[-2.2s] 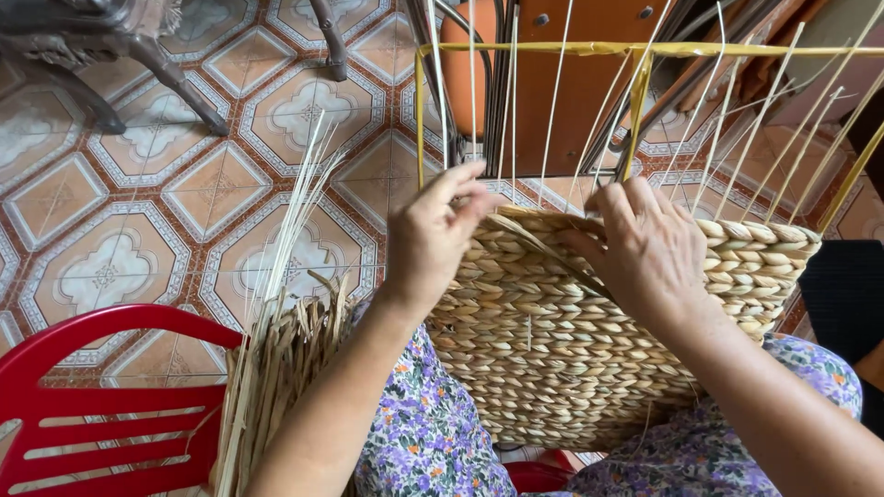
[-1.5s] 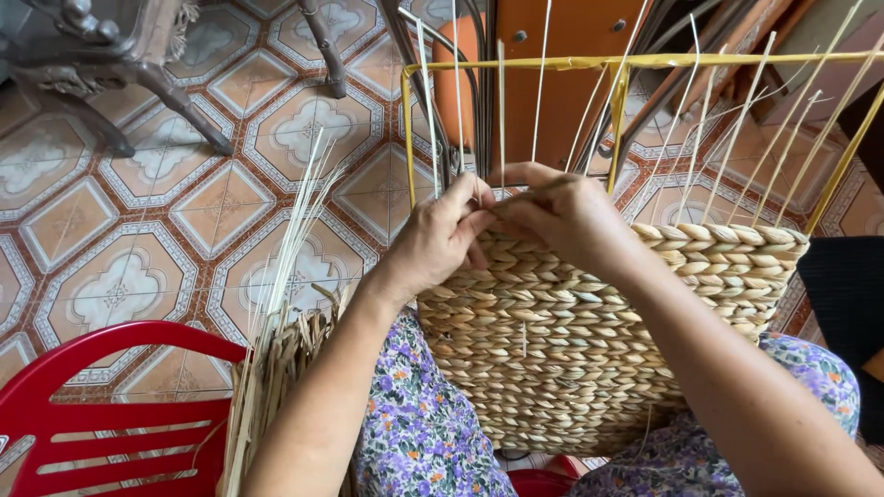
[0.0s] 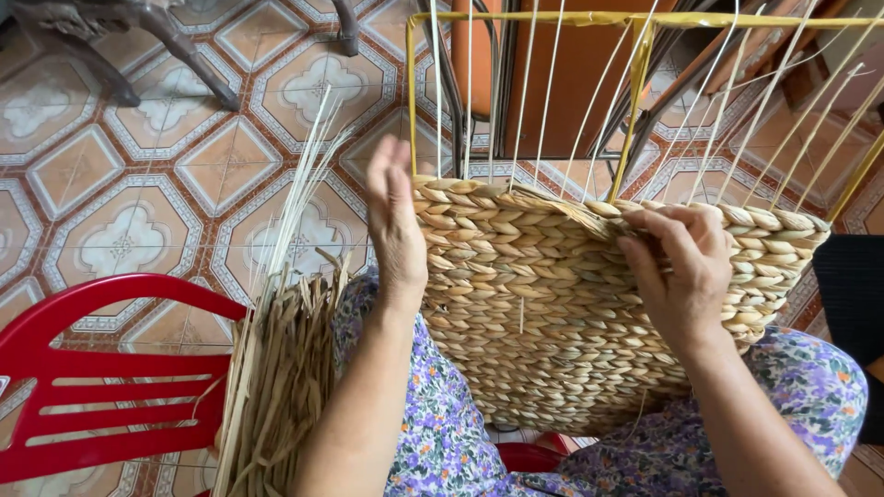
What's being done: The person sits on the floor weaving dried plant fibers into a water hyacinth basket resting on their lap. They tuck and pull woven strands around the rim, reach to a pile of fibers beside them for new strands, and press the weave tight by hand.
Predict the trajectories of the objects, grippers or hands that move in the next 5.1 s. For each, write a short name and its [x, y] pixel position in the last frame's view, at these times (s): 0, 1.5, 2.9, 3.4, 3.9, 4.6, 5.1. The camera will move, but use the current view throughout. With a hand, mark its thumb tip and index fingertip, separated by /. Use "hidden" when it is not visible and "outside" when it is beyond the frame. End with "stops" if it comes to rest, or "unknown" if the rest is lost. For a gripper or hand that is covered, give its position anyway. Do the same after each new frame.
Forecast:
woven basket with yellow frame: [587, 276] [592, 298] [587, 300] [580, 296] [571, 288] [576, 304] [599, 305]
long tan hyacinth strand: hidden hidden hidden hidden hidden [309, 296] [653, 224]
left hand: [398, 171]/[404, 145] [404, 203]/[430, 207] [508, 195]/[504, 189] [499, 200]/[496, 181] [274, 335]/[277, 334] [298, 312]/[297, 302] [509, 242]/[498, 230]
right hand: [624, 236]/[635, 222] [804, 257]/[784, 245] [599, 246]/[614, 238] [617, 229]/[620, 221] [637, 234]/[632, 233] [649, 227]/[648, 226] [866, 253]/[861, 245]

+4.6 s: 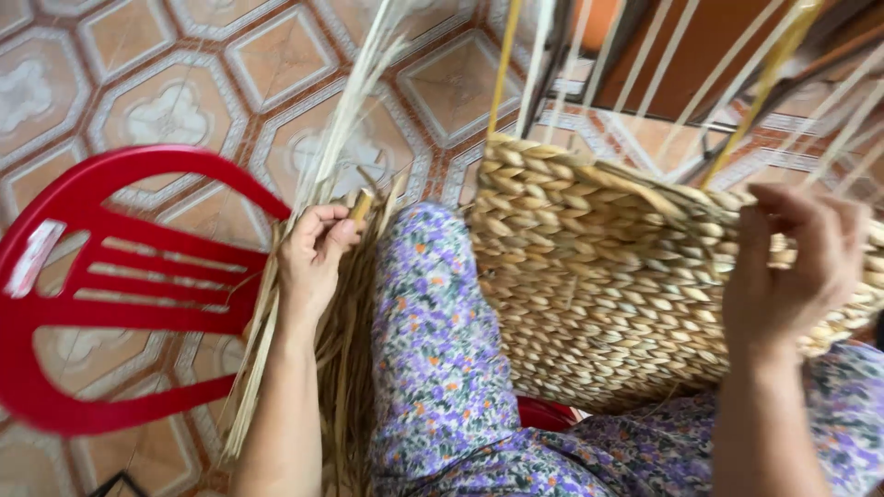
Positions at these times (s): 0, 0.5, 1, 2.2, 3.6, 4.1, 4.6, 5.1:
woven basket with yellow frame: [642, 269] [686, 269] [686, 269] [673, 276] [675, 278] [672, 274] [672, 275] [679, 282]
long tan hyacinth strand: [359, 210] [768, 194] outside [653, 184] [674, 200] [669, 192] [770, 185] outside
left hand: [347, 223]/[346, 214] [601, 185]/[592, 170] [611, 159]/[610, 149] [620, 157]/[627, 154] [646, 162]/[653, 158] [650, 134]/[640, 113] [666, 181]/[665, 179] [648, 147]/[653, 146]
right hand: [751, 202]/[753, 199] outside outside [675, 206]/[683, 197] [687, 180]/[715, 144] [691, 205]/[717, 195] [869, 174]/outside [774, 115]/[763, 123]

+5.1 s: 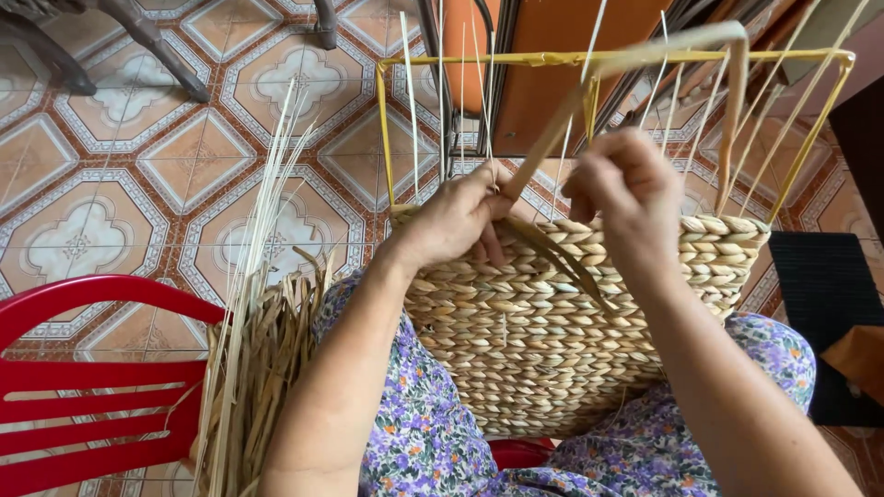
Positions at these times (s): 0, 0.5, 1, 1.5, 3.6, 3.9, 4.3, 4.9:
woven basket with yellow frame: [566, 304] [563, 300] [564, 299] [567, 301] [563, 308] [540, 298] stops
long tan hyacinth strand: [622, 62] [591, 222] [673, 201] [675, 193] [654, 310] [674, 333] stops
left hand: [510, 195]/[515, 193] [541, 204]/[544, 204] [538, 189]/[521, 180] [533, 186]/[534, 184] [559, 193]/[565, 196] [431, 214]/[430, 181] [254, 315]/[237, 317] [216, 277]/[225, 268]
right hand: [589, 158]/[585, 164] [631, 230]/[655, 224] [590, 270]/[604, 251] [559, 258]/[562, 249] [672, 270]/[687, 217] [612, 239]/[603, 225] [618, 250]/[606, 232] [615, 251]/[608, 236]

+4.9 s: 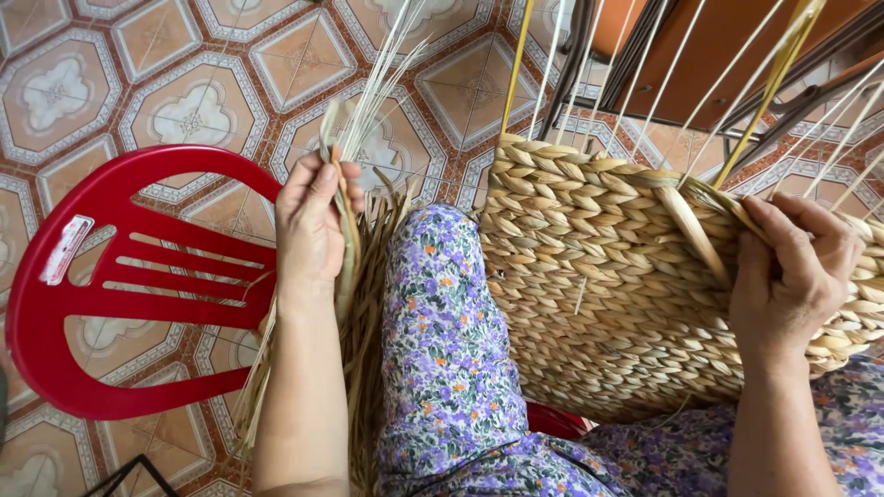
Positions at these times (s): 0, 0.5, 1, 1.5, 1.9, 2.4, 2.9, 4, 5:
woven basket with yellow frame: [649, 276] [742, 275] [742, 275] [742, 275] [742, 275] [742, 275] [718, 266] [724, 273] [698, 277]
long tan hyacinth strand: [695, 235] [695, 235] [695, 235] [695, 235] [695, 235] [695, 235] [695, 235] [695, 235] outside
greenish hyacinth strand: [330, 145] [710, 52] [784, 168] [816, 151] outside outside [808, 209] [761, 208] [768, 236]
thin pale hyacinth strand: [348, 221] [838, 213] [677, 271] [683, 276] [574, 178] [698, 365] stops
left hand: [326, 166]/[335, 159] [693, 145]/[711, 147] [606, 281]/[600, 260] [596, 300]/[596, 267] [443, 249]/[448, 238] [603, 238]/[608, 219] [688, 175]/[687, 162] [727, 184]/[722, 162] [701, 159]/[701, 166]
right hand: [754, 245]/[755, 225] [568, 308]/[564, 277] [681, 234]/[672, 234] [629, 282]/[637, 258] outside outside [768, 201]/[782, 173] [781, 229]/[799, 222] [789, 129]/[792, 78]

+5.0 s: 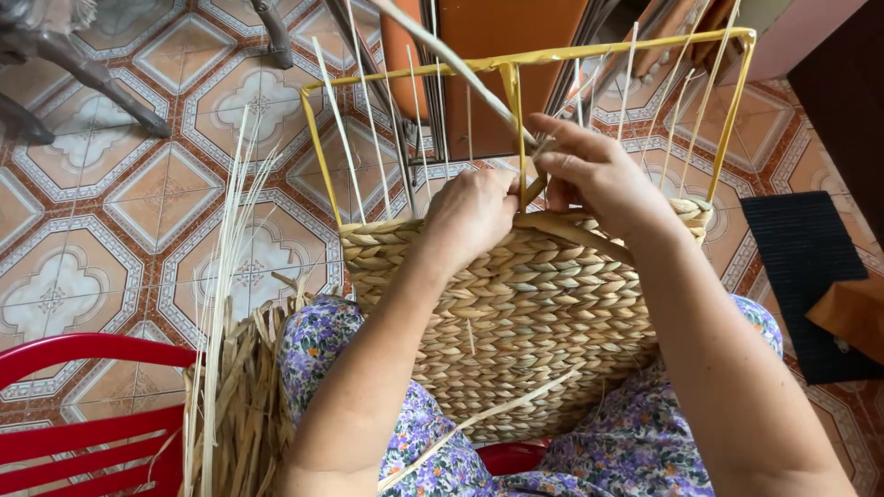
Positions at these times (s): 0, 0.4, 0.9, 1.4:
long tan hyacinth strand: [463, 69] [510, 88] [556, 151] [713, 217]
greenish hyacinth strand: [580, 237] [583, 256] [569, 267] [601, 278]
left hand: [507, 195]/[512, 199] [523, 205]/[516, 200] [515, 201]/[503, 193] [516, 188]/[514, 176]
right hand: [546, 159]/[535, 120] [561, 184]/[552, 173] [597, 243]/[594, 241] [714, 251]/[712, 243]

